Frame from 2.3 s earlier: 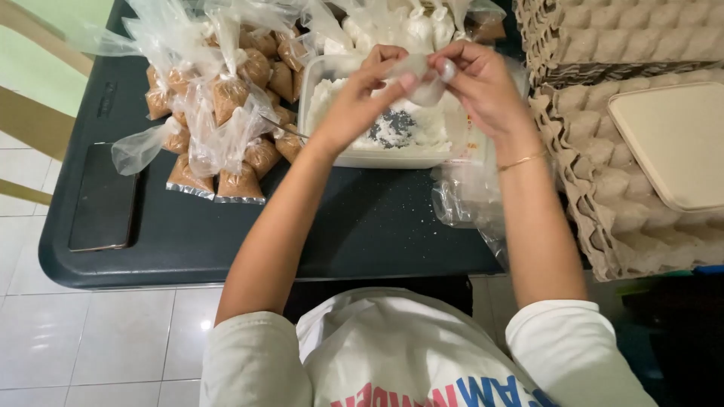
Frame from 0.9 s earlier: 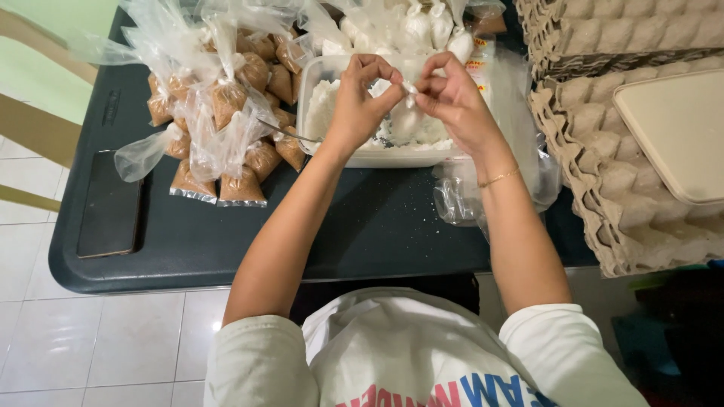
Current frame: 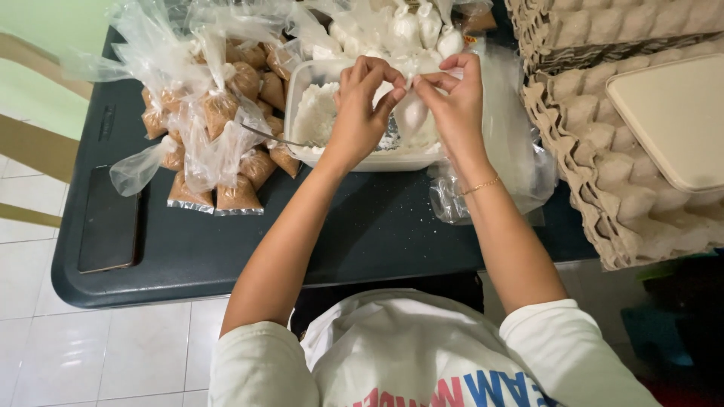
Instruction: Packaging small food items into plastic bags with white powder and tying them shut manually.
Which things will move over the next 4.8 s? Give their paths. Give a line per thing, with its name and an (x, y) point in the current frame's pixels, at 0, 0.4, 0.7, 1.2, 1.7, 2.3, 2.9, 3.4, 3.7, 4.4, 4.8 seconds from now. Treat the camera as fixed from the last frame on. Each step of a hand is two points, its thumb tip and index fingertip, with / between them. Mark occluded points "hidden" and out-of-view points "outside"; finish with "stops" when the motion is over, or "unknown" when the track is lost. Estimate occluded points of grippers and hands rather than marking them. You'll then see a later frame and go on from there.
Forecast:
small plastic bag of white powder: (413, 110) (409, 104) (381, 112) (431, 43) (447, 58) stops
small clear plastic bag for white powder: hidden hidden hidden hidden hidden hidden hidden (492, 167) (491, 153) (433, 118) (383, 63)
left hand: (405, 88)/(402, 90) (410, 92)/(405, 87) (396, 75)/(392, 73) (371, 59)/(373, 43) (371, 62)/(376, 55) (508, 240)/(513, 225) (511, 219)/(502, 208) (462, 142)/(476, 138) (487, 157)/(489, 149) (406, 125)/(406, 125) (376, 77)/(369, 55)
right hand: (415, 79)/(441, 69) (421, 78)/(441, 63) (390, 102)/(380, 96) (454, 34)/(450, 22) (447, 52)/(459, 37) outside (671, 112)/(628, 94) (494, 182)/(501, 175) (499, 164)/(503, 160) (440, 134)/(451, 123) (398, 60)/(394, 57)

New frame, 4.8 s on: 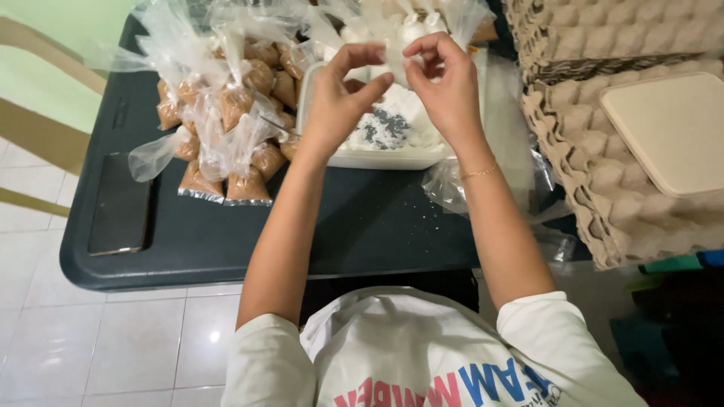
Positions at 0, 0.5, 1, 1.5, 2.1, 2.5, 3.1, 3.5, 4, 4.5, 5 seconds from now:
small clear plastic bag for white powder: (396, 62) (385, 63) (404, 72) (397, 83) (389, 85) (383, 84) (394, 81) (360, 81) (394, 83) (409, 73) (412, 74)
metal spoon: (287, 130) (287, 130) (287, 130) (287, 130) (287, 130) (287, 130) (287, 130) (287, 130) (287, 130) (312, 123) (337, 115)
left hand: (390, 74)/(384, 54) (367, 70)/(368, 62) (385, 92)/(390, 69) (382, 87)/(382, 87) (386, 78)/(389, 65) (366, 78)/(359, 76) (388, 74)/(375, 94) (343, 72)/(340, 60) (383, 80)/(395, 79) (364, 81)/(355, 53) (310, 89)/(315, 85)
right hand: (409, 61)/(407, 57) (391, 78)/(395, 70) (419, 62)/(426, 54) (396, 86)/(402, 71) (388, 79)/(403, 66) (381, 76)/(394, 54) (395, 65)/(413, 45) (365, 104)/(359, 113) (409, 76)/(398, 76) (424, 73)/(415, 60) (428, 68)/(418, 58)

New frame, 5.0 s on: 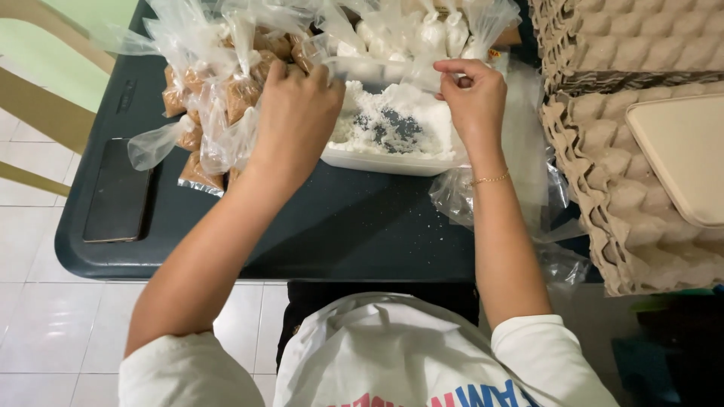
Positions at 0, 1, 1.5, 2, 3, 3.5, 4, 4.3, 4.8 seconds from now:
small clear plastic bag for white powder: (425, 81) (426, 84) (426, 84) (424, 89) (419, 97) (416, 101) (427, 97) stops
metal spoon: (343, 122) (350, 134) (357, 133) (362, 132) hidden hidden (355, 102) (376, 135) (367, 90)
left hand: (317, 91)/(323, 87) (327, 130)/(333, 133) (301, 109)/(315, 112) (353, 130)/(360, 135) (429, 86)/(425, 74) (359, 40)/(381, 65) (318, 101)/(339, 106) (372, 137)/(375, 139) (343, 92)/(347, 91)
right hand: (442, 76)/(433, 66) (443, 78)/(433, 69) (442, 81)/(434, 69) (441, 88)/(431, 70) (416, 110)/(438, 111) (435, 94)/(433, 69) (443, 90)/(439, 61) (443, 91)/(438, 61) (439, 91)/(434, 65)

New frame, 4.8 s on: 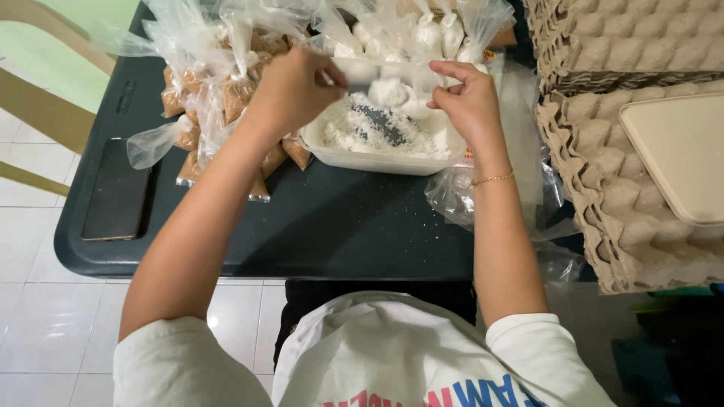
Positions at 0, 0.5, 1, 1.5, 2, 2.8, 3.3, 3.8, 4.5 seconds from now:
metal spoon: (362, 88) hidden hidden hidden (376, 132) (380, 72) hidden hidden hidden
left hand: (339, 90)/(344, 90) (386, 53)/(400, 56) (416, 52)/(431, 59) (323, 87)/(329, 85) (350, 126)/(365, 135) (357, 59)/(364, 67) (416, 92)/(440, 70) (364, 50)/(393, 48) (337, 93)/(379, 82)
right hand: (434, 90)/(429, 64) (425, 100)/(417, 77) (422, 98)/(423, 93) (437, 86)/(438, 60) (436, 86)/(437, 61) (430, 94)/(428, 67) (416, 107)/(428, 110) (438, 86)/(435, 65) (453, 83)/(448, 61)

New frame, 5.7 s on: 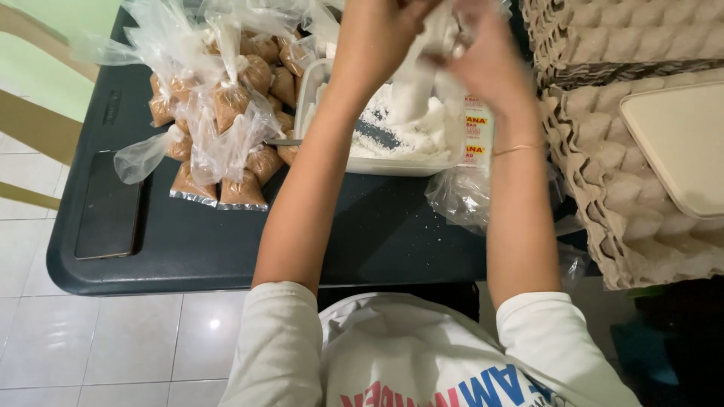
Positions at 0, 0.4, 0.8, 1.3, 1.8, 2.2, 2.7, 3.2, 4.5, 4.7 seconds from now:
small clear plastic bag for white powder: (412, 90) (412, 120) (416, 126) (425, 88) (415, 76) (411, 88) (408, 84) (414, 80) (415, 85) (412, 89)
left hand: outside/(433, 10) (423, 3)/(420, 13) (434, 83)/(406, 67) (422, 77)/(427, 93) (412, 58)/(429, 60) (425, 60)/(415, 52) (409, 62)/(400, 61) (407, 54)/(405, 54) (423, 62)/(408, 66) (414, 55)/(415, 63)
right hand: (416, 60)/outside (390, 84)/(392, 115) (402, 98)/(403, 117) (447, 43)/(439, 40) (436, 51)/(430, 47) (425, 48)/(422, 33) (413, 56)/(417, 44) (423, 58)/(434, 39) (426, 49)/(447, 35) (421, 58)/(423, 49)

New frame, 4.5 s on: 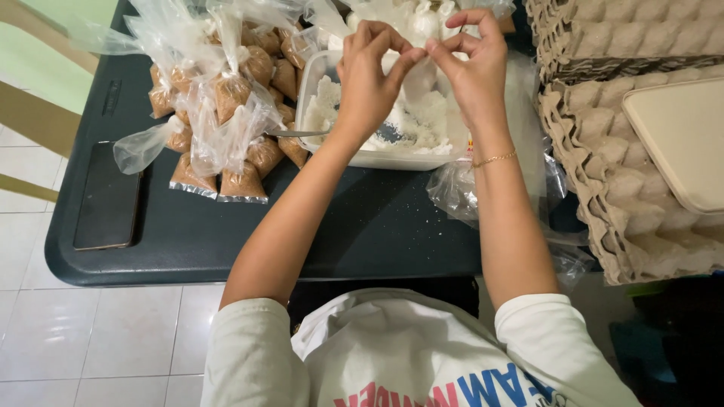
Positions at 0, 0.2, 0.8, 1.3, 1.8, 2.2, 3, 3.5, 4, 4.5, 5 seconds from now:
small clear plastic bag for white powder: (419, 77) (415, 81) (398, 83) (475, 48) (466, 50) (472, 64) hidden hidden hidden hidden hidden
empty clear plastic bag: hidden hidden hidden hidden hidden (466, 130) (404, 65) (422, 54) (405, 59) (406, 60) (417, 72)
left hand: (426, 54)/(411, 58) (418, 46)/(419, 55) (394, 22)/(398, 16) (388, 24)/(386, 12) (392, 30)/(390, 16) (463, 140)/(468, 131) (400, 29)/(390, 45) (420, 47)/(420, 45) (389, 53)/(391, 42) (376, 71)/(383, 44) (391, 77)/(393, 69)
right hand: (429, 42)/(451, 27) (424, 51)/(426, 42) (412, 61)/(407, 49) (488, 26)/(486, 31) (464, 61)/(463, 59) (540, 8)/(538, 7) (406, 82)/(418, 60) (426, 47)/(431, 37) (413, 65)/(425, 54) (419, 67)/(424, 45) (422, 71)/(434, 30)

